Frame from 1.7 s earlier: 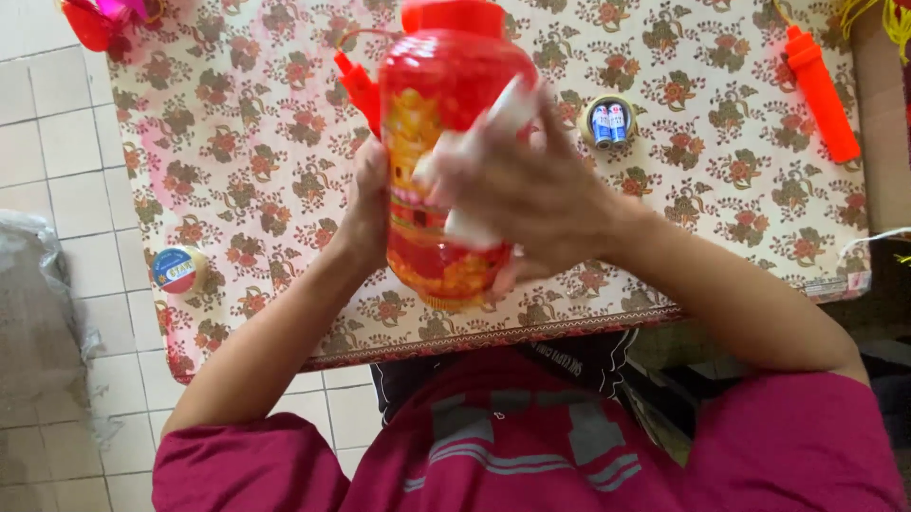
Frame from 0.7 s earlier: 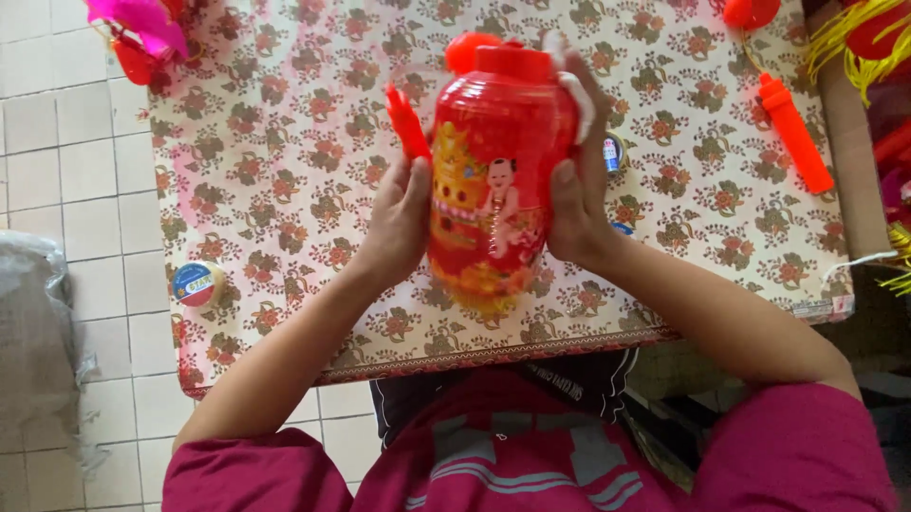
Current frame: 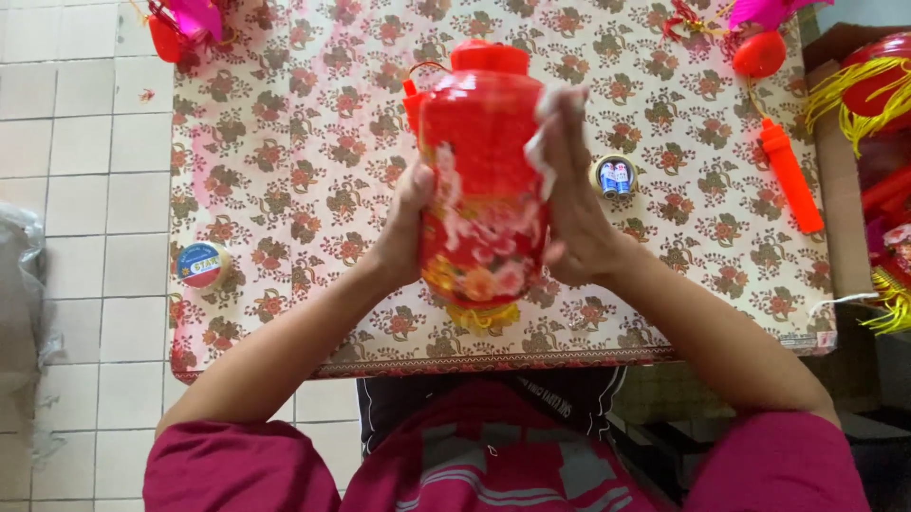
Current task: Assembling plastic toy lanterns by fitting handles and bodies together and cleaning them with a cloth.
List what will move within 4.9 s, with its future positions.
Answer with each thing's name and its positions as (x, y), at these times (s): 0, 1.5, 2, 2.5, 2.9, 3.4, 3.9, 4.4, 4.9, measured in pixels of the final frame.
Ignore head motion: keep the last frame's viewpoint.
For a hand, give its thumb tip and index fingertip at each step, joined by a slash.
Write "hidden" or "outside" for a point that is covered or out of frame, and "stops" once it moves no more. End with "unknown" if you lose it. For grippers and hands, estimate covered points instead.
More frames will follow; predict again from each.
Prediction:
large red printed lantern: (481, 182) (413, 117) (510, 169) (526, 169) (511, 182) (553, 212) (495, 135) (440, 138) (498, 177)
white cloth: (544, 135) (508, 178) (634, 153) (552, 200) (607, 151) (588, 181) (569, 212) (470, 263) (518, 199)
left hand: (426, 174)/(477, 173) (352, 126)/(371, 85) (493, 245)/(449, 122) (527, 227)/(458, 161) (482, 270)/(436, 147) (508, 275)/(478, 179) (494, 215)/(410, 118) (428, 166)/(395, 104) (455, 169)/(482, 161)
right hand: (548, 267)/(556, 124) (500, 229)/(486, 157) (623, 154)/(632, 114) (528, 234)/(542, 239) (610, 169)/(610, 166) (594, 149)/(593, 142) (552, 214)/(562, 231) (464, 268)/(465, 268) (507, 235)/(561, 130)

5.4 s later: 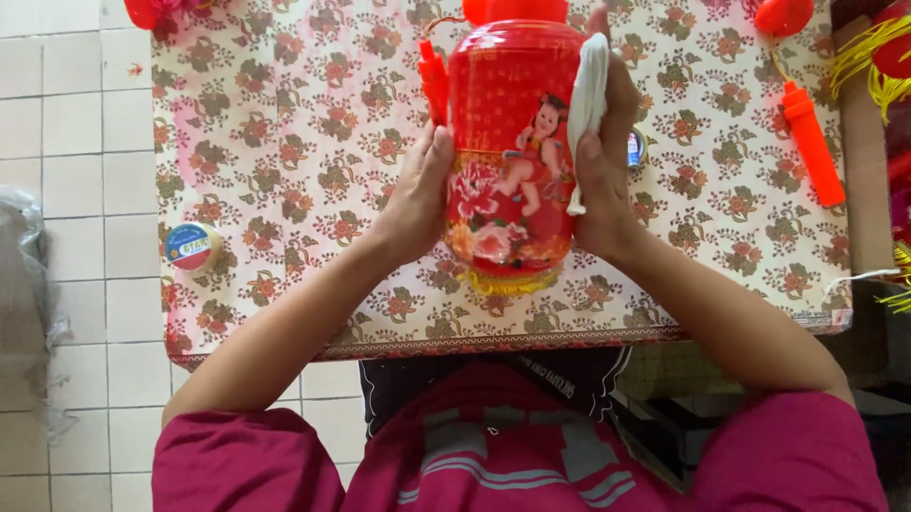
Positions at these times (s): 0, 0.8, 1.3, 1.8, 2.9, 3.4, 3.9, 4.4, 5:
large red printed lantern: (512, 142) (494, 118) (517, 148) (504, 129) (474, 90) (513, 95) (505, 102) (448, 119) (459, 124)
white cloth: (588, 107) (577, 193) (628, 146) (586, 146) hidden hidden hidden hidden hidden
left hand: (452, 129)/(486, 119) (432, 118)/(484, 116) (493, 168)/(476, 123) (457, 156)/(451, 116) (424, 127)/(414, 72) (353, 80)/(361, 40) (364, 89)/(389, 50) (380, 78)/(400, 61) (382, 82)/(415, 53)
right hand: (585, 135)/(603, 56) (550, 221)/(583, 136) (562, 184)/(580, 156) (559, 121)/(510, 140) (555, 145)/(588, 24) (545, 146)/(582, 32) (533, 157)/(573, 37) (519, 166)/(533, 74) (524, 148)/(541, 93)

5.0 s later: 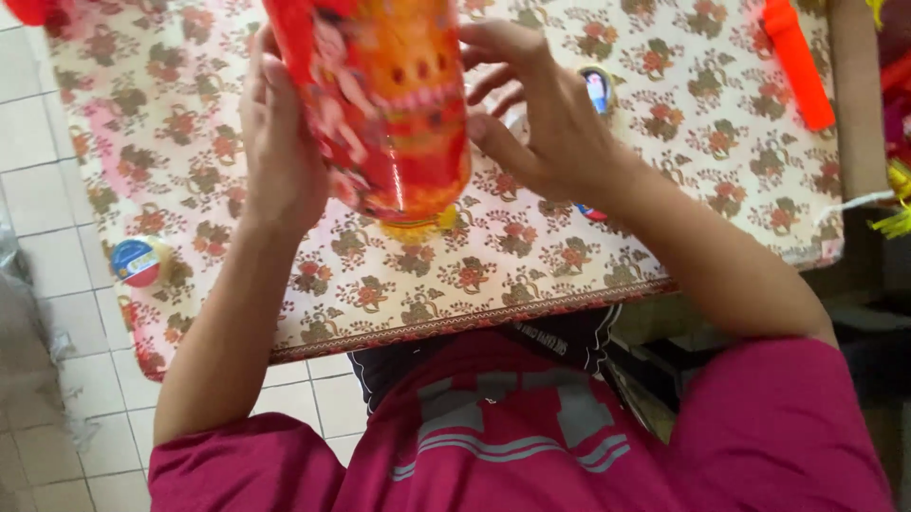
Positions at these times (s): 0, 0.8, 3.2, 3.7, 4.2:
large red printed lantern: (384, 100) (394, 147) outside outside outside
left hand: (275, 64)/(321, 18) (273, 134)/(214, 81) outside outside outside
right hand: (465, 118)/(474, 50) (492, 192)/(484, 84) outside unknown

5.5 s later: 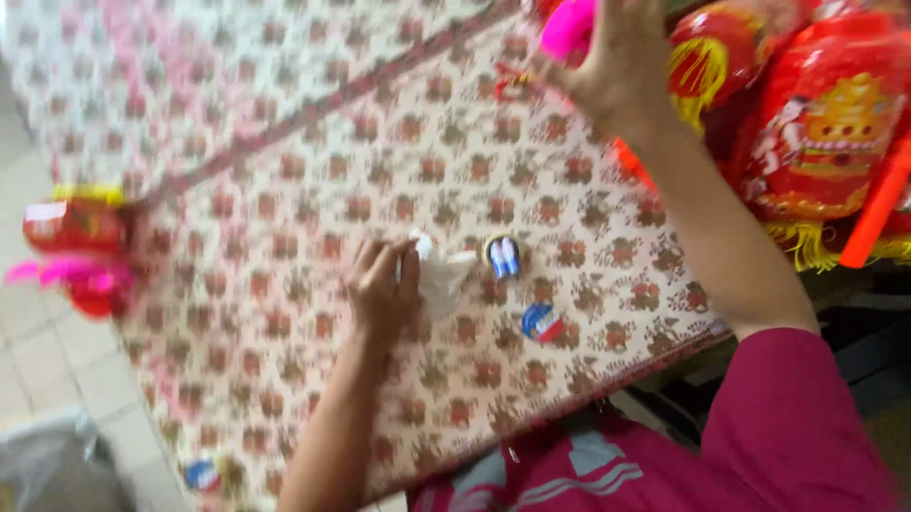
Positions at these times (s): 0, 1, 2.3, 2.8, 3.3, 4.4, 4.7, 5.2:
small red lantern with pink roof: (569, 28) (657, 68) (412, 145) stops
orange handle tube: (635, 165) (473, 182) (443, 244) (436, 258) (428, 269) (437, 269) (429, 256) (417, 240)
orange handle cap: hidden (464, 148) (431, 234) (412, 242) (420, 246) (433, 237) (428, 239) (456, 173)
left hand: (408, 244)/(416, 242) (452, 175)/(460, 172) (415, 253)/(406, 230) (397, 250)/(403, 237) (421, 281)/(410, 239) (432, 274)/(428, 261) (421, 255)/(402, 220) (431, 253)/(392, 192)
right hand: (525, 62)/outside (737, 155)/(741, 88) (424, 251)/(436, 228) (403, 256)/(405, 225) (412, 241)/(417, 224) (417, 238)/(432, 247) (418, 241)/(423, 235) (441, 165)/(451, 174)

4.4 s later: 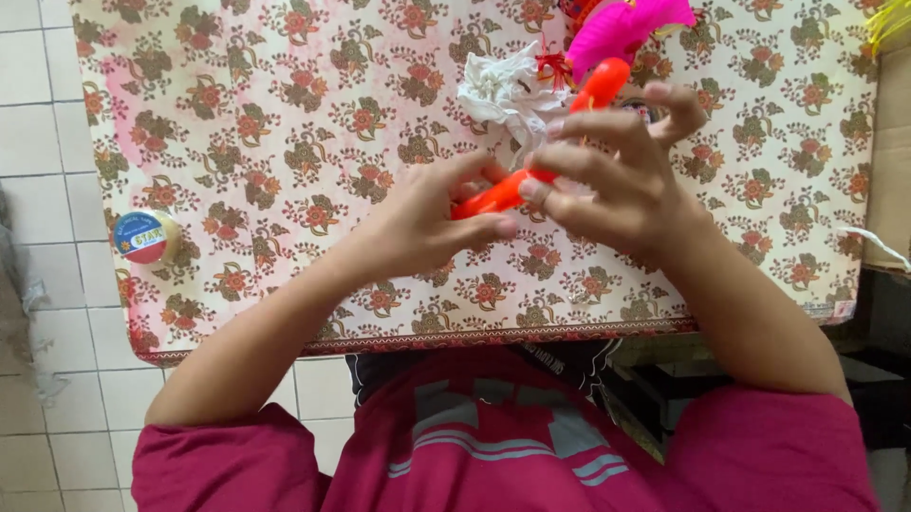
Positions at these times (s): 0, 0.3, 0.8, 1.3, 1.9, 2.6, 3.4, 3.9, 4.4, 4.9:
orange handle tube: (487, 201) (483, 183) (460, 159) (454, 163) (463, 159) (440, 198) (477, 218) (472, 232) (468, 238) (489, 227)
orange handle cap: (535, 178) (525, 179) (583, 78) (572, 64) (502, 155) (472, 159) (502, 184) (501, 196) (500, 202) (513, 196)
blue and white battery: hidden hidden hidden hidden hidden (630, 124) (529, 227) hidden hidden hidden
blue and white battery: (638, 128) (638, 128) (638, 128) (638, 128) (638, 128) (638, 128) (638, 128) (638, 128) (656, 73) (537, 236)
left hand: (513, 231)/(507, 207) (506, 198)/(496, 137) (510, 192)/(483, 82) (482, 168)/(484, 139) (508, 176)/(508, 141) (478, 141)/(478, 119) (502, 176)/(513, 149) (503, 176)/(515, 161) (505, 181)/(514, 168) (506, 184)/(528, 164)
right hand: (508, 170)/(529, 192) (510, 178)/(520, 171) (574, 57)/(587, 77) (593, 82)/(563, 74) (512, 165)/(535, 174) (609, 130)/(635, 116) (532, 237)/(533, 210) (610, 137)/(613, 126) (654, 81)/(664, 74) (538, 252)/(555, 243)

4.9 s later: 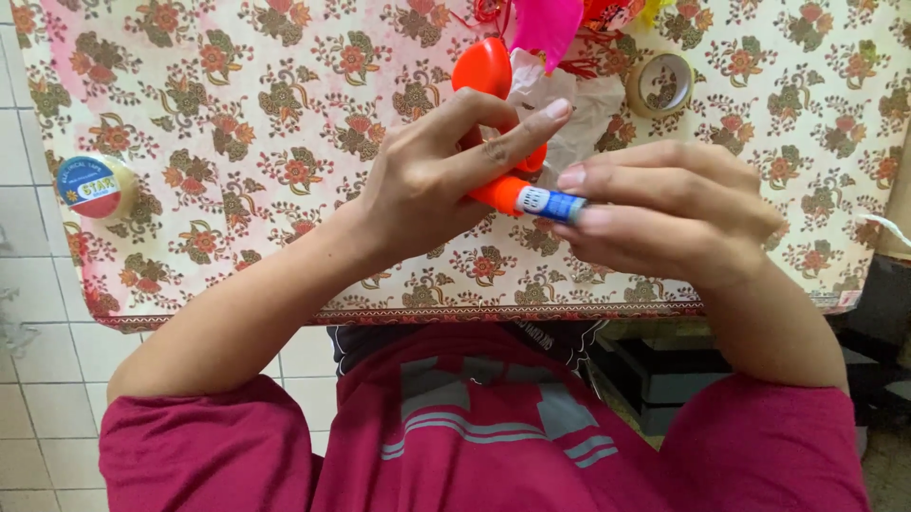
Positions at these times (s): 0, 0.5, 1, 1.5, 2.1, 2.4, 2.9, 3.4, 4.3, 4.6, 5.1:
orange handle tube: (498, 192) (475, 185) (508, 158) (515, 124) (506, 141) (498, 127) (490, 141) (513, 138) (508, 113) (509, 110) (510, 105)
orange handle cap: (530, 156) (532, 166) (674, 103) (556, 122) (559, 139) (557, 123) (560, 128) (575, 127) (604, 109) (602, 110) (591, 107)
blue and white battery: (551, 205) (489, 185) (540, 145) hidden hidden hidden hidden hidden hidden hidden hidden
left hand: (521, 142)/(553, 118) (547, 203)/(549, 112) (550, 211)/(544, 104) (521, 142)/(530, 85) (519, 158)/(519, 135) (513, 147)/(521, 68) (523, 152)/(491, 124) (525, 146)/(522, 111) (503, 122)/(484, 91) (502, 123)/(481, 74) (502, 123)/(487, 81)
right hand: (557, 226)/(581, 217) (521, 179)/(576, 121) (621, 104)/(697, 81) (570, 126)/(566, 115) (566, 156)/(542, 150) (564, 134)/(558, 115) (564, 140)/(568, 113) (580, 146)/(583, 112) (614, 127)/(613, 117) (601, 131)/(619, 85) (595, 129)/(603, 101)

